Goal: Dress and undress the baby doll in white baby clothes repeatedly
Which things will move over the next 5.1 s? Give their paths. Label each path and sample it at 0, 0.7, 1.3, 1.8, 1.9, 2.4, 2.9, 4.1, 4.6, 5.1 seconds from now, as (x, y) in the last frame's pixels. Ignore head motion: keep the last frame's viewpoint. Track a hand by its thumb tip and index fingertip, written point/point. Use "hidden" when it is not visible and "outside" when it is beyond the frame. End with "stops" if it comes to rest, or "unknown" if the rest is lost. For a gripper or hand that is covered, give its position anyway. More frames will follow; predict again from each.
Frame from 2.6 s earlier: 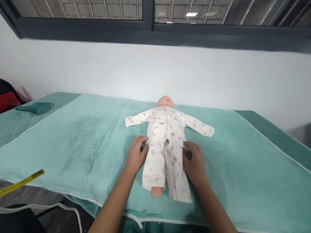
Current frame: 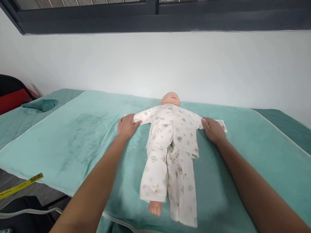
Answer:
white printed baby shirt: (173, 126) (172, 127) (172, 127) (172, 127) (172, 127) (172, 127) (172, 127) (172, 127) (172, 123) (172, 117)
white printed baby pants: (169, 179) (169, 179) (169, 169) (169, 171) (168, 171) (168, 179) (168, 179) (171, 188) (169, 174) (170, 164)
left hand: (140, 121)/(135, 116) (136, 156)/(138, 150) (155, 203)/(152, 185) (148, 205)/(151, 190) (149, 208)/(149, 191) (140, 221)/(141, 228) (158, 231)/(160, 221) (143, 178)/(144, 169) (162, 134)/(160, 127) (157, 127)/(156, 122)
right hand: (203, 121)/(200, 123) (205, 163)/(205, 152) (167, 202)/(160, 193) (166, 217)/(161, 223) (165, 219)/(160, 223) (172, 230)/(165, 232) (194, 228)/(189, 219) (215, 182)/(211, 172) (185, 133)/(187, 124) (187, 127)/(187, 121)

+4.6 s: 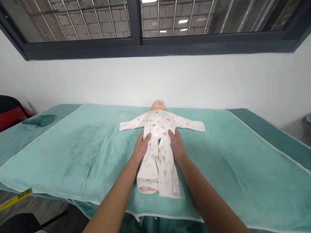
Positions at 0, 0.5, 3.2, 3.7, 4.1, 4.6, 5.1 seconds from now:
white printed baby pants: (159, 166) (160, 159) (160, 157) (160, 158) (159, 158) (159, 157) (159, 155)
left hand: (151, 134)/(150, 129) (148, 129)/(147, 125) (155, 180)/(156, 175) (154, 180)/(155, 175) (151, 180)/(153, 175) (152, 180)/(152, 172) (152, 179)/(149, 171)

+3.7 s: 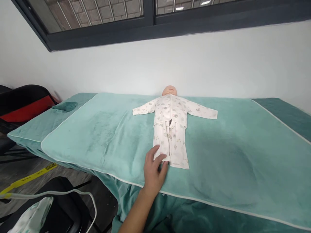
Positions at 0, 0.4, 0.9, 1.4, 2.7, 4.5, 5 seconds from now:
left hand: (164, 162)/(165, 157) (161, 162)/(163, 157) (162, 162)/(162, 154) (162, 161)/(159, 153) (158, 163)/(159, 159) unknown

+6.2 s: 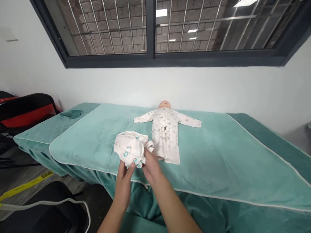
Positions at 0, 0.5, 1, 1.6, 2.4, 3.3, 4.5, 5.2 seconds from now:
white baby garment with teal prints: (132, 148) (202, 137) (221, 149) stops
left hand: (135, 163)/(130, 152) (143, 145)/(143, 144) (164, 109)/(167, 106) (164, 108)/(167, 106) (163, 108)/(166, 107) (165, 110)/(168, 110) stops
right hand: (140, 143)/(139, 140) (204, 135)/(198, 133) unknown

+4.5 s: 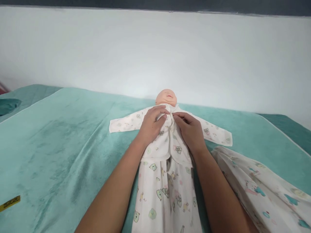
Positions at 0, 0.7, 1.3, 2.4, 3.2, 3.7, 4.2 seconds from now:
left hand: (165, 116)/(170, 115) (169, 118)/(170, 118) (171, 116)/(173, 118) (169, 113)/(170, 119) (169, 115)/(172, 117) (173, 129)/(173, 134) (171, 127)/(171, 133)
right hand: (175, 118)/(172, 117) (174, 118)/(172, 120) (175, 119)/(173, 120) (174, 118)/(173, 120) (179, 122)/(177, 115) (178, 132)/(183, 139) (174, 132)/(178, 138)

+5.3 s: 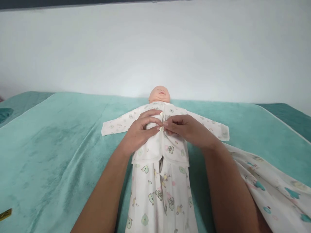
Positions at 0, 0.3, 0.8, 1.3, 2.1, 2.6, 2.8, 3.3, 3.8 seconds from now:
white printed baby shirt: (161, 134) (162, 134) (163, 134) (163, 126) (178, 125) (192, 129) (189, 121) (195, 135) (199, 135)
left hand: (160, 127)/(164, 128) (161, 123)/(163, 119) (160, 128)/(157, 124) (119, 113)/(116, 118) (137, 116)/(140, 110) (140, 113)/(143, 109) stops
right hand: (163, 128)/(172, 135) (162, 127)/(172, 132) (175, 112)/(179, 119) (198, 113)/(197, 121) (182, 109)/(181, 107) (199, 116)/(197, 113) (180, 125)/(183, 135) (200, 134)/(204, 135) (228, 140)/(223, 143)

